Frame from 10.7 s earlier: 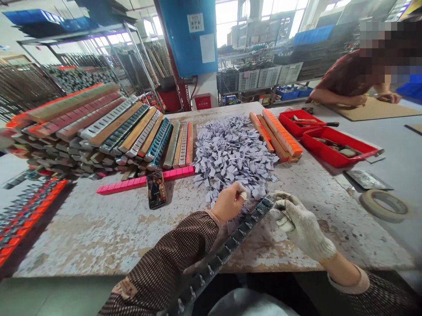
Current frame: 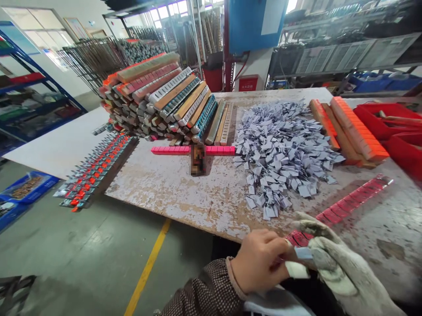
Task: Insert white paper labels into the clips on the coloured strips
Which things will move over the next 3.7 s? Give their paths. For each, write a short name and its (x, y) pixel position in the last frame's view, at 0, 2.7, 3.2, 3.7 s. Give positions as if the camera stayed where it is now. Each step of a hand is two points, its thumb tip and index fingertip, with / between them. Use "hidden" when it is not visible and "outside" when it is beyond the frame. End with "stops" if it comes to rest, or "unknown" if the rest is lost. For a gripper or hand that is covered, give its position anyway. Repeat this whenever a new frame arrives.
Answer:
pink-red clip strip: (338, 212) (349, 213) (352, 211) (352, 211)
left hand: (308, 279)/(287, 260) (311, 246)/(284, 249) (328, 264)/(301, 262) (319, 266)/(299, 258)

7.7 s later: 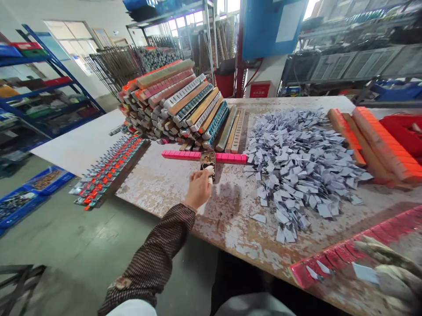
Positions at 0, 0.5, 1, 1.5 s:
white paper label: hidden hidden (349, 261) (336, 260)
left hand: (208, 182)/(213, 175) (212, 168)/(214, 162) (264, 195)/(260, 187) (263, 201)/(263, 198)

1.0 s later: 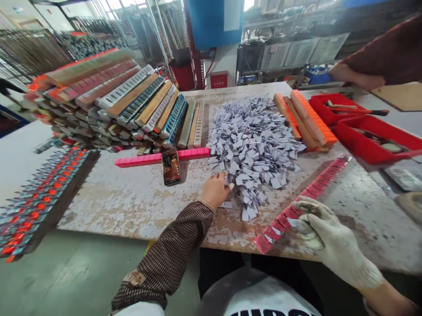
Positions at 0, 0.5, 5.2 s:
left hand: (230, 185)/(226, 178) (228, 191)/(228, 189) (318, 312)/(277, 295)
right hand: (302, 222)/(301, 225) (289, 220)/(288, 224) unknown

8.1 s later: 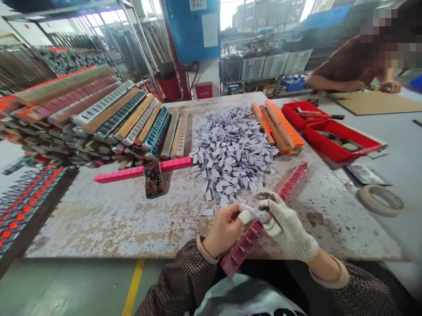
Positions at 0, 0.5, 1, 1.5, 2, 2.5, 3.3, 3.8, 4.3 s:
pink-red clip strip: (272, 211) (271, 211) (271, 211) (268, 212) (263, 211) (260, 217) (254, 216) stops
left hand: (249, 212)/(251, 216) (281, 279)/(251, 281) (278, 272)/(257, 281) (246, 266)/(246, 244) (237, 242)/(232, 229) (223, 209)/(222, 201) (250, 251)/(231, 264) (264, 263)/(244, 274) (236, 223)/(232, 212)

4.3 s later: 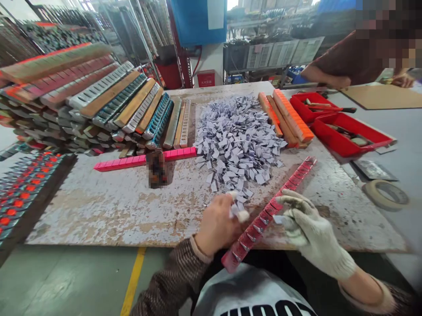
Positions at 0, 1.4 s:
left hand: (242, 214)/(238, 204) (261, 243)/(247, 249)
right hand: (292, 212)/(283, 201) (269, 216)/(259, 205)

